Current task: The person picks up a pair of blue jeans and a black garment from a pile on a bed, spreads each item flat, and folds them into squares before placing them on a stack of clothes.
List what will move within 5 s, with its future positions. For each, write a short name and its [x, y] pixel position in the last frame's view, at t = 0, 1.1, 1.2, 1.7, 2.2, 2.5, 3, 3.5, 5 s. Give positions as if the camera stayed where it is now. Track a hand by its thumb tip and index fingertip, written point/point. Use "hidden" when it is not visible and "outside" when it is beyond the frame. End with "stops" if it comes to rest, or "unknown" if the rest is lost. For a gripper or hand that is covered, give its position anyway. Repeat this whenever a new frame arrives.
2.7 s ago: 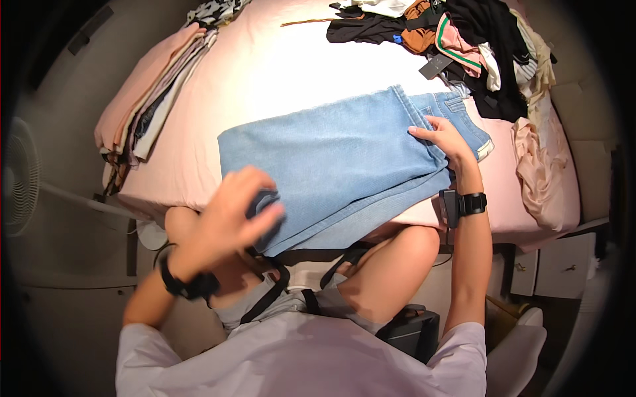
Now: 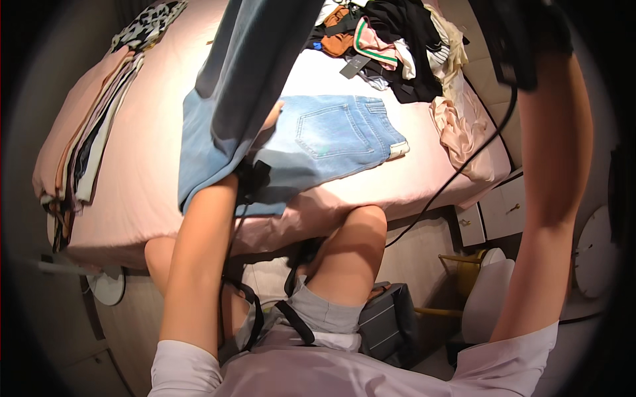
blue jeans: [263, 134] [283, 145] [282, 142] [279, 141] [284, 139] [282, 137] [285, 146] [285, 154] [285, 154]
left hand: [265, 111]/[259, 103] [223, 119]/[216, 112] [225, 118]/[218, 110] [231, 123]/[223, 114] [222, 158]/[213, 147] [237, 172]/[230, 165] [224, 121]/[226, 115] [226, 139]/[227, 114] [225, 137]/[215, 110]
right hand: outside [374, 120]/[375, 121] [379, 117]/[380, 119] [375, 119]/[387, 125] [381, 110]/[392, 111] [377, 112]/[390, 117] [364, 102]/[372, 89] [320, 133]/[331, 105] [271, 156]/[269, 124]

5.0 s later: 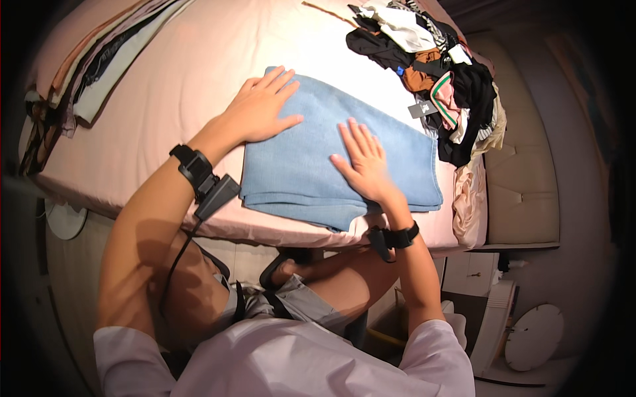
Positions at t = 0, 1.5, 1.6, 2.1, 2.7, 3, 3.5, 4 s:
blue jeans: [328, 154] [341, 149] [337, 160] [336, 152] [336, 153] [335, 152] [324, 154] [349, 165]
left hand: [296, 117]/[294, 82] [237, 197]/[239, 195] [238, 202]/[238, 199] [239, 204]/[239, 202] [243, 211]/[243, 211] [244, 214]/[245, 200] [216, 194]/[218, 197] [211, 199]/[215, 198]
right hand: [333, 160]/[342, 127] [269, 253]/[274, 212] [265, 262]/[273, 214] [235, 233]/[250, 207] [246, 209]/[246, 202] [244, 245]/[245, 220] [391, 203]/[388, 185] [426, 207]/[430, 191]

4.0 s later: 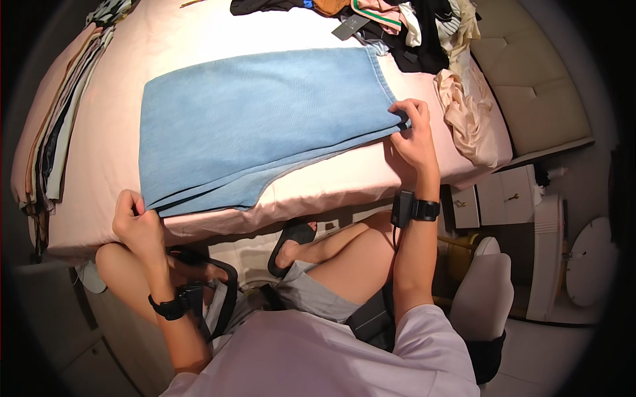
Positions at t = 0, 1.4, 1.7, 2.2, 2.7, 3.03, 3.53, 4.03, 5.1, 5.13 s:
black trousers with striped waistband: [427, 28] [427, 28] [427, 28] [427, 28] [427, 28] outside outside [294, 20] [231, 25] [221, 28]
left hand: [141, 213]/[139, 211] [133, 212]/[125, 182] [183, 116]/[174, 74] [172, 129]/[167, 93] [157, 117]/[159, 101] [156, 120]/[159, 105] [161, 113]/[164, 101] [155, 118]/[157, 104] [189, 118]/[185, 107] [176, 115]/[170, 105]
right hand: [399, 133]/[394, 111] [384, 116]/[392, 108] [383, 115]/[391, 106] [381, 119]/[389, 105] [402, 75]/[404, 62] [388, 10]/[391, 4] [392, 13]/[396, 12] [238, 131]/[241, 119] [234, 154]/[225, 131] [236, 153]/[229, 131]

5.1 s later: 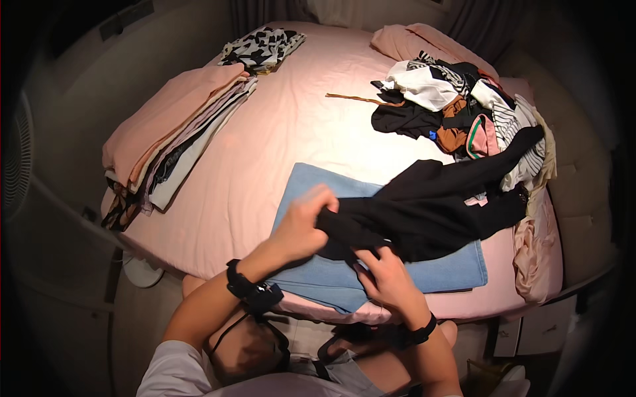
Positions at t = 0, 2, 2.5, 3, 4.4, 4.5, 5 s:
black trousers with striped waistband: [422, 213] [355, 198] [359, 197] [357, 199] [377, 200] [377, 201] [370, 203]
left hand: [325, 221]/[326, 213] [249, 165]/[255, 165] [245, 163]/[258, 168] [246, 159]/[261, 166] [233, 164]/[246, 170] [236, 164]/[245, 169] [209, 163]/[222, 157]

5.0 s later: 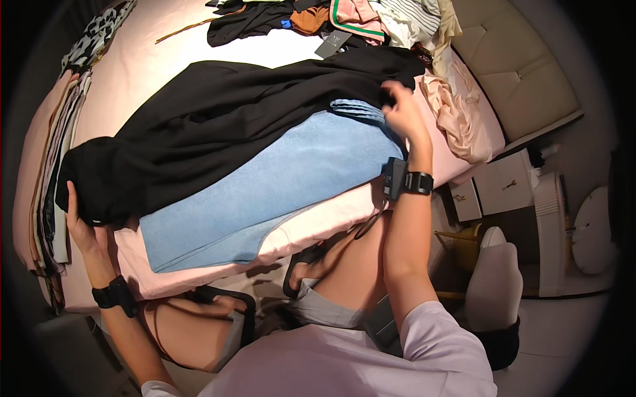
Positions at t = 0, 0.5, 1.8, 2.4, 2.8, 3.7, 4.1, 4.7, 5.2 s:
black trousers with striped waistband: [234, 124] [219, 120] [198, 208] [236, 222] [196, 207] [198, 190] [191, 191] [207, 239] [200, 288]
left hand: [70, 189]/[80, 172] [56, 187]/[62, 164] [115, 275]/[114, 261] [166, 248]/[145, 221] [69, 193]/[65, 158] [81, 216]/[78, 208] [49, 199]/[43, 185] [47, 247]/[45, 235] [38, 287]/[36, 277]
right hand: [386, 107]/[384, 89] [409, 84]/[402, 75] [427, 225]/[415, 204] [378, 210]/[371, 194] [378, 213]/[376, 200] [355, 66]/[346, 53] [427, 54]/[424, 49] [394, 210]/[400, 209] [428, 240]/[433, 230]

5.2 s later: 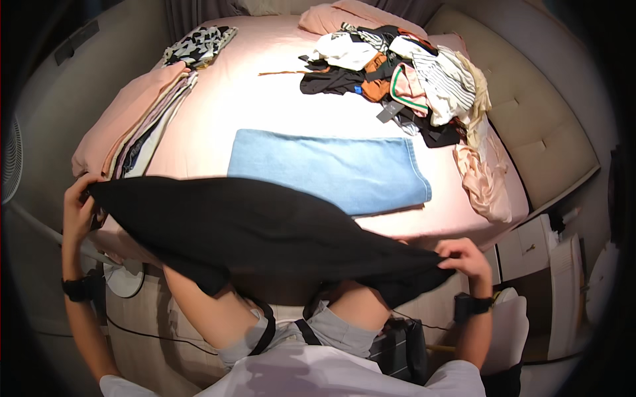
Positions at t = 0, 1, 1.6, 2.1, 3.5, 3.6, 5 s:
black trousers with striped waistband: [268, 233] [248, 156] [245, 192] [240, 196] [230, 189] [230, 190] [254, 196]
left hand: [96, 189]/[100, 181] [136, 183]/[140, 173] [128, 246]/[134, 228] [143, 256]/[145, 240] [142, 159]/[139, 146] [142, 168]/[137, 154] [178, 260]/[183, 268]
right hand: [442, 268]/[447, 260] [465, 191]/[472, 186] [473, 235]/[471, 225] [467, 238]/[468, 227] [309, 225]/[304, 212] [307, 224]/[302, 210] [314, 104]/[310, 102]

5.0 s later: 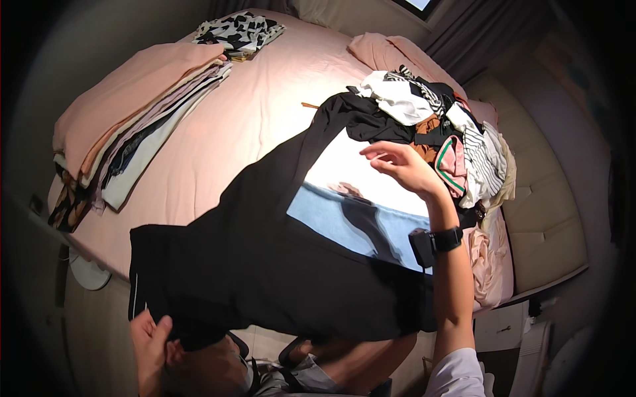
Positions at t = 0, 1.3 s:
black trousers with striped waistband: [268, 253] [298, 263]
left hand: [165, 313]/[169, 321] [125, 303]/[136, 297]
right hand: [367, 164]/[360, 157] [400, 227]/[410, 214]

